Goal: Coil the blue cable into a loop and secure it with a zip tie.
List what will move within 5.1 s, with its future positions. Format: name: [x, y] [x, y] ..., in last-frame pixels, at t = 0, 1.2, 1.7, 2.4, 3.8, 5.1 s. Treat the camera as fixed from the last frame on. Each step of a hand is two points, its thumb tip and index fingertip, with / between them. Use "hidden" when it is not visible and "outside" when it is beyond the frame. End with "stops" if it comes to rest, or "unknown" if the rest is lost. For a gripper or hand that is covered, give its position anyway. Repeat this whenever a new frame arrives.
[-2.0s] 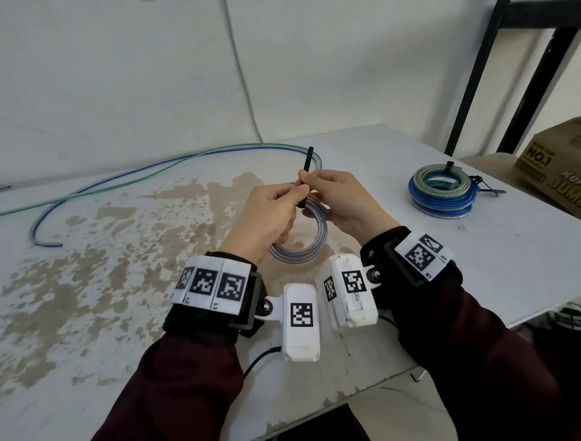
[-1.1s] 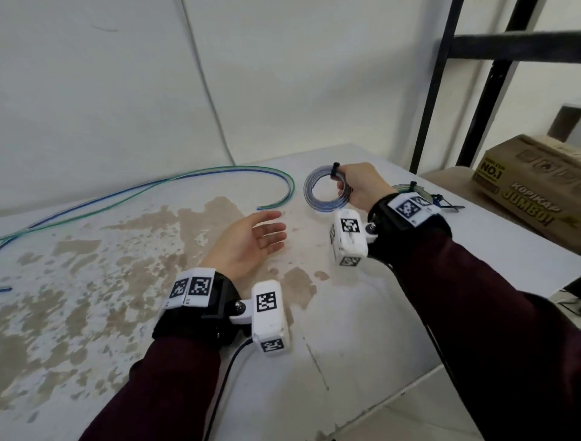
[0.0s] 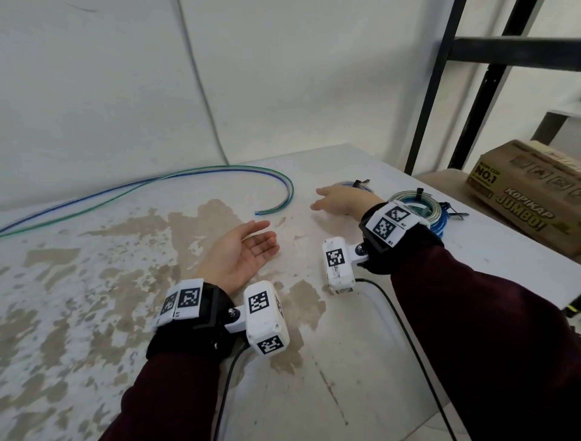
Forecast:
translucent bluish cable coil with black zip tie: [354, 185] [351, 192] [340, 202] hidden [336, 219] [336, 219]
blue cable: [141, 182] [141, 182] [141, 182] [141, 182] [77, 202] [122, 231]
left hand: [256, 223]/[270, 226] [256, 224]/[268, 226] [258, 224]/[268, 226] [254, 224]/[266, 226] [140, 264]/[154, 265] [125, 240]/[136, 236]
right hand: [315, 204]/[323, 194] [361, 193]/[353, 179] [355, 204]/[361, 202] [315, 209]/[330, 201] [229, 203]/[240, 209] [193, 215]/[174, 240]

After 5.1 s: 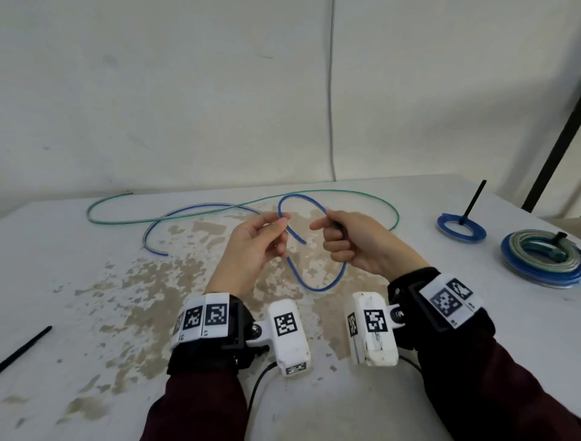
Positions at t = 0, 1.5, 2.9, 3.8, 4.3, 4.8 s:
blue cable: [272, 216] [296, 237] [312, 250] [290, 229] [279, 229] [278, 231]
left hand: [282, 220]/[290, 219] [291, 215]/[293, 235] [300, 220]/[300, 240] [259, 198]/[272, 216] [250, 200]/[265, 216] [251, 198]/[264, 216]
right hand: [327, 212]/[313, 228] [309, 210]/[306, 240] [314, 215]/[326, 237] [303, 229]/[289, 221] [301, 229]/[276, 232] [298, 226]/[282, 244]

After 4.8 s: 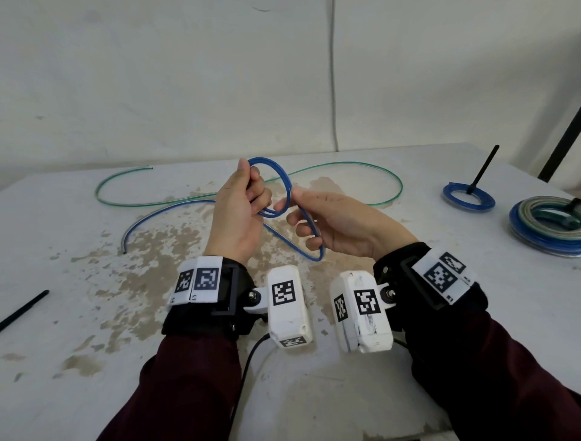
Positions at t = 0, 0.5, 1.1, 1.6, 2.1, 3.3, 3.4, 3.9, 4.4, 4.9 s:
blue cable: [271, 196] [294, 188] [294, 188] [308, 201] [292, 194] [311, 217] [309, 212] [300, 199] [304, 205] [310, 208]
left hand: [242, 161]/[255, 179] [266, 167]/[267, 186] [266, 164]/[268, 187] [285, 175]/[296, 192] [268, 170]/[277, 188] [299, 174]/[302, 207] [295, 170]/[304, 204] [272, 164]/[283, 192] [282, 167]/[285, 198] [296, 178]/[295, 203]
right hand: [291, 189]/[274, 209] [315, 162]/[320, 189] [317, 167]/[309, 187] [320, 163]/[322, 185] [305, 173]/[288, 191] [309, 172]/[319, 203] [308, 171]/[304, 203] [314, 166]/[302, 194] [309, 168]/[301, 200] [315, 168]/[308, 197]

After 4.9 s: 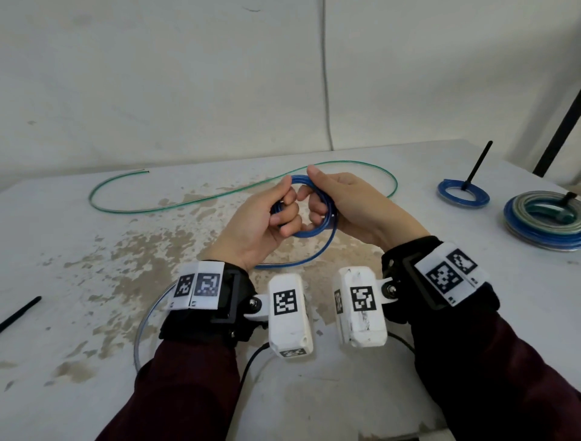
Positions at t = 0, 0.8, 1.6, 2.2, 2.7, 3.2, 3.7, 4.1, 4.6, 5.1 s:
blue cable: [302, 208] [295, 188] [303, 200] [289, 190] [304, 215] [291, 202] [282, 195] [278, 189] [301, 206] [304, 215]
left hand: [288, 178]/[287, 203] [266, 163]/[271, 185] [276, 168]/[283, 195] [259, 160]/[269, 183] [288, 181]/[294, 208] [271, 171]/[279, 196] [255, 165]/[267, 186] [245, 159]/[261, 179] [279, 172]/[283, 197] [292, 180]/[286, 206]
right hand: [307, 168]/[300, 198] [311, 167]/[295, 183] [313, 162]/[305, 188] [306, 172]/[288, 188] [305, 183]/[304, 204] [307, 173]/[284, 199] [301, 176]/[287, 195] [295, 184]/[280, 187] [307, 172]/[304, 195] [305, 173]/[308, 199]

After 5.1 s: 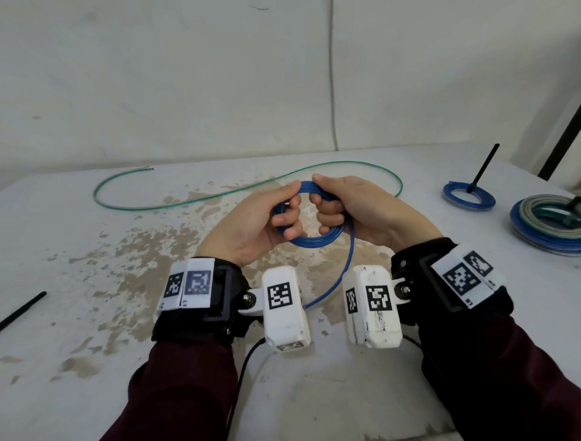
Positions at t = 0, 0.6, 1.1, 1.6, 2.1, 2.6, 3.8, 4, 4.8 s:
blue cable: [310, 215] [304, 198] [313, 207] [301, 192] [295, 188] [314, 209] [301, 183] [305, 202] [299, 212]
left hand: [299, 179]/[293, 205] [288, 166]/[293, 191] [294, 175]/[294, 202] [273, 160]/[281, 188] [261, 161]/[277, 181] [297, 174]/[302, 197] [268, 164]/[286, 182] [278, 167]/[295, 189] [288, 172]/[288, 197]
right hand: [312, 172]/[315, 198] [320, 163]/[315, 192] [323, 165]/[317, 189] [320, 158]/[306, 185] [322, 163]/[295, 175] [323, 171]/[317, 188] [323, 161]/[300, 166] [317, 169]/[297, 182] [313, 174]/[299, 197]

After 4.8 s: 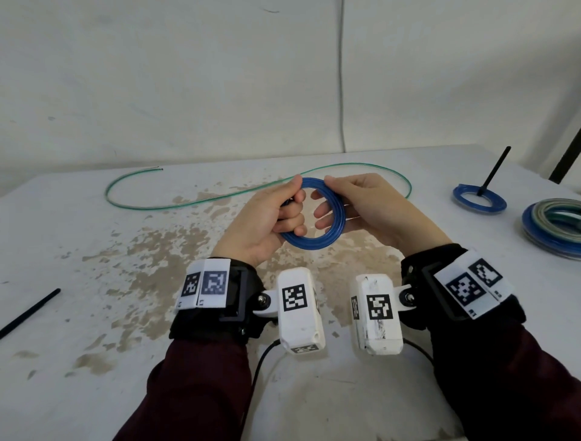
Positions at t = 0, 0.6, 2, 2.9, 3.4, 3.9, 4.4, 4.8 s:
blue cable: [310, 214] [302, 192] [115, 268] [134, 263] [247, 204] [316, 225] [313, 246] [311, 247]
black zip tie: hidden hidden hidden outside [191, 180] [286, 203] [315, 237] [306, 240]
left hand: [300, 174]/[300, 198] [277, 163]/[287, 184] [19, 327]/outside outside [178, 178]/[174, 174] [283, 207]/[273, 183] [304, 202]/[302, 208] [311, 202]/[304, 214]
right hand: [325, 176]/[311, 199] [328, 173]/[315, 189] [148, 232]/[132, 254] [163, 228]/[147, 250] [270, 168]/[265, 192] [327, 191]/[329, 211] [316, 207]/[322, 232] [316, 207]/[321, 234]

